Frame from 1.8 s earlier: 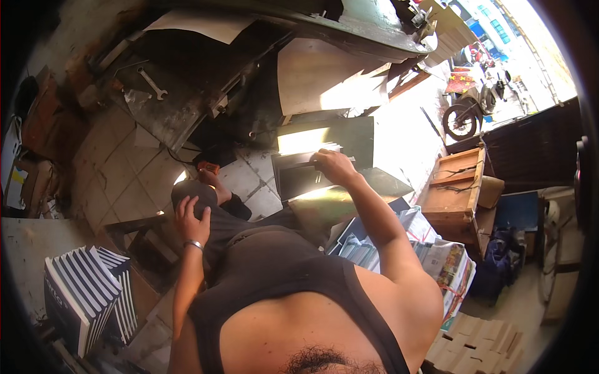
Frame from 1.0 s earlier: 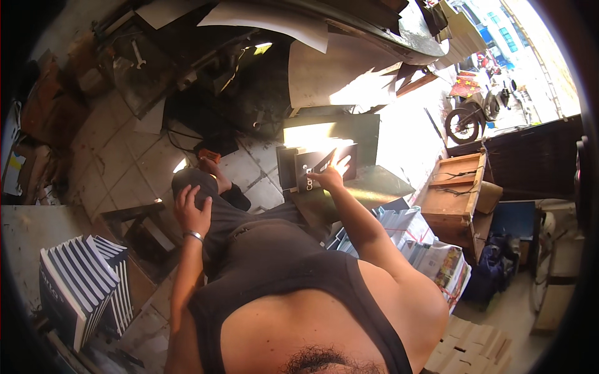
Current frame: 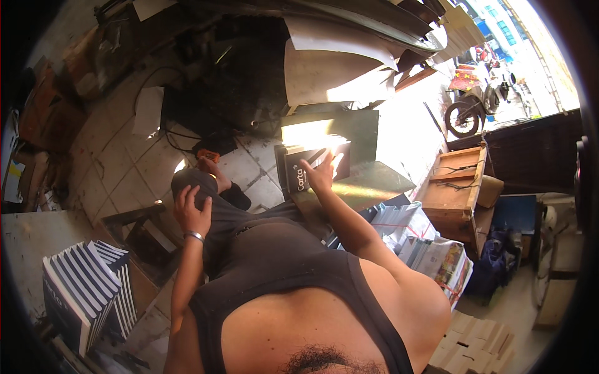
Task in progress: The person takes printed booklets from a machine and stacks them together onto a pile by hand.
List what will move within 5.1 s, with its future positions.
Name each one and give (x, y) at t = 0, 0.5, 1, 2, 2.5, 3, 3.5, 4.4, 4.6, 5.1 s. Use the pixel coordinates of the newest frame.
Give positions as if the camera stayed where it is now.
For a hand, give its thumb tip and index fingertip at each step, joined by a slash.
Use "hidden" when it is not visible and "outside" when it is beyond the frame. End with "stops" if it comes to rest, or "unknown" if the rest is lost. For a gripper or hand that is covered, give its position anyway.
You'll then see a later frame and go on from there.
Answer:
black Carta booklet: hidden (337, 48) (341, 114) (314, 168) (309, 166) stops
right hand: (301, 164)/(332, 148) (349, 97)/(339, 93) (353, 117)/(353, 110) (327, 172)/(352, 146) (316, 153)/(305, 136) (311, 150)/(303, 137) (293, 32)/(290, 26) (344, 17)/(334, 11) (354, 21)/(346, 15) (361, 47)/(360, 37)

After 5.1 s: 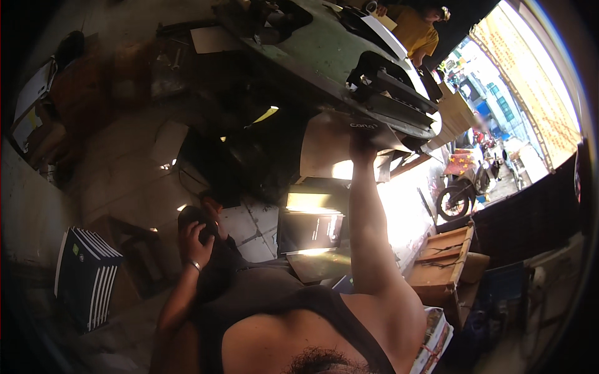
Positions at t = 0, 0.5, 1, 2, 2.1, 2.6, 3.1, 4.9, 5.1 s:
black Carta booklet: (373, 131) (333, 196) (320, 236) (320, 236) (320, 236) (320, 236) (320, 236) hidden hidden
right hand: (366, 133)/(367, 124) (343, 208)/(342, 210) (394, 132)/(389, 124) (401, 156)/(398, 150) (383, 155)/(377, 156) (304, 113)/(304, 99) (332, 93)/(319, 77) (337, 213)/(335, 200) (343, 231)/(361, 216)

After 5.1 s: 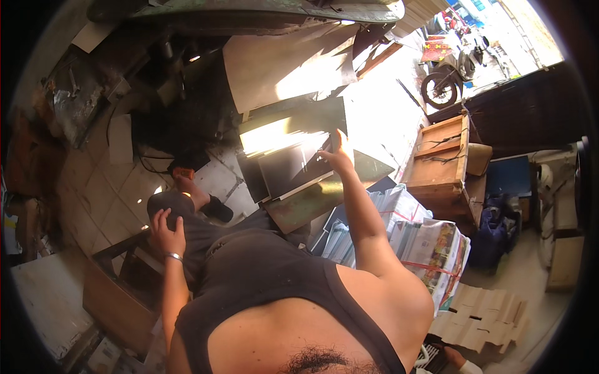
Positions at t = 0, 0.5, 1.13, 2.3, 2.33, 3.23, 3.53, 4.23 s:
black Carta booklet: (296, 165) (293, 166) (283, 170) (282, 170) (282, 170) (282, 170) (282, 170) hidden
black Carta booklet: hidden hidden hidden hidden hidden hidden (293, 24) (310, 167)
right hand: (320, 152)/(335, 128) (315, 151)/(328, 128) (307, 152)/(318, 134) (276, 85)/(278, 75) (271, 78)/(274, 69) (299, 11)/(290, 4) (290, 36)/(295, 24) (322, 163)/(345, 159)

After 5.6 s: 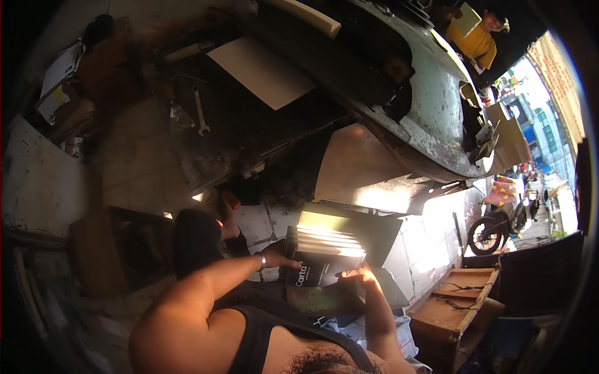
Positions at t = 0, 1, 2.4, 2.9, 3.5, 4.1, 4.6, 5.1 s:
black and white cover sheet: hidden hidden (198, 62) (235, 153) (234, 178) (210, 159) (194, 145) (194, 145)
black and white cover sheet: hidden outside outside outside outside outside outside (228, 126)
left hand: (298, 267)/(298, 243) (196, 54)/(193, 47) (155, 58)/(157, 58) (188, 202)/(194, 180) (224, 252)/(220, 230) (218, 248)/(218, 234) (231, 225)/(226, 201) (184, 160)/(187, 144)
right hand: (339, 281)/(337, 259) (365, 211)/(388, 193) (399, 228)/(411, 223) (217, 223)/(231, 189) (230, 204)/(227, 188) (410, 14)/(409, 11) outside (241, 202)/(253, 184)

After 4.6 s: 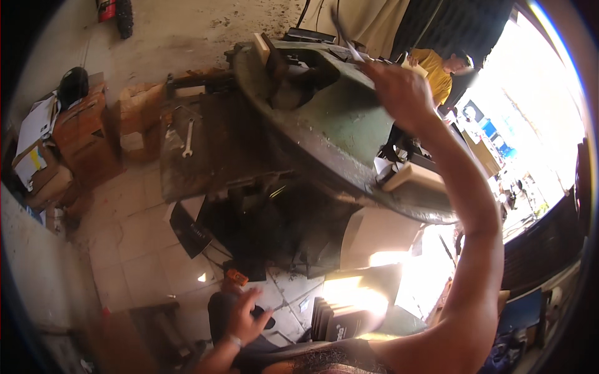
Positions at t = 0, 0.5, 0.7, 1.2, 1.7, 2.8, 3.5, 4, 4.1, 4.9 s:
black and white cover sheet: (348, 39) (262, 226) (244, 261) (259, 152) (240, 115) (232, 107) (232, 114) (232, 120) stops
left hand: (271, 313)/(260, 291) (221, 266)/(218, 248) (205, 287)/(202, 268) (251, 184)/(244, 154) (278, 146)/(265, 124) (267, 137)/(251, 113) (241, 134)/(220, 114) (174, 271)/(168, 253) (181, 289)/(175, 274) (244, 324)/(236, 313)
right hand: (379, 85)/(364, 69) (290, 296)/(290, 274) (299, 270)/(299, 252) (316, 181)/(324, 167) (302, 309)/(304, 283) (324, 299)/(331, 273) (333, 305)/(341, 279) (381, 265)/(377, 255) (391, 249)/(384, 238) (403, 223)/(395, 217)

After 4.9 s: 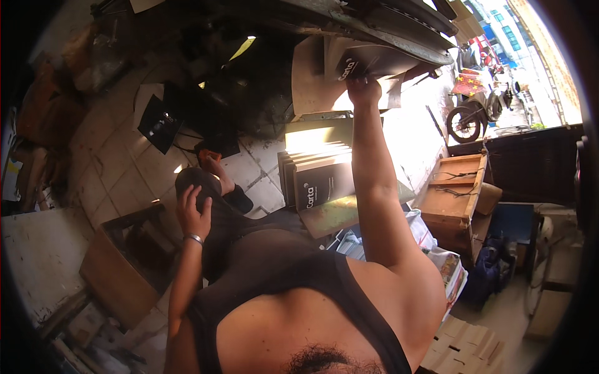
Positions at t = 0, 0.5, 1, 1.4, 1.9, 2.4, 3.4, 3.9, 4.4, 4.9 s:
black Carta booklet: (373, 63) (338, 165) (315, 185) (319, 183) (325, 187) (305, 171) (108, 282) (103, 281) (98, 277) (96, 285)
stack of black booklets: (316, 174) (316, 174) (315, 173) (318, 171) (322, 174) (306, 169) (115, 279) (114, 275) (109, 270) (108, 277)
black Carta booklet: hidden hidden hidden hidden hidden hidden hidden hidden (354, 56) (317, 150)
left hand: (209, 200)/(200, 189) (217, 195)/(204, 180) (296, 190)/(262, 164) (303, 187)/(275, 161) (307, 195)/(292, 164) (284, 175)/(283, 168) (103, 309)/(107, 299) (104, 273)/(80, 265) (93, 275)/(81, 272) (95, 283)/(80, 281)
right hand: (374, 71)/(364, 65) (356, 144)/(346, 131) (340, 178)/(362, 154) (340, 178)/(360, 151) (348, 184)/(343, 169) (335, 173)/(325, 160) (102, 256)/(113, 229) (352, 55)/(344, 44) (363, 67)/(360, 62) (329, 156)/(337, 166)

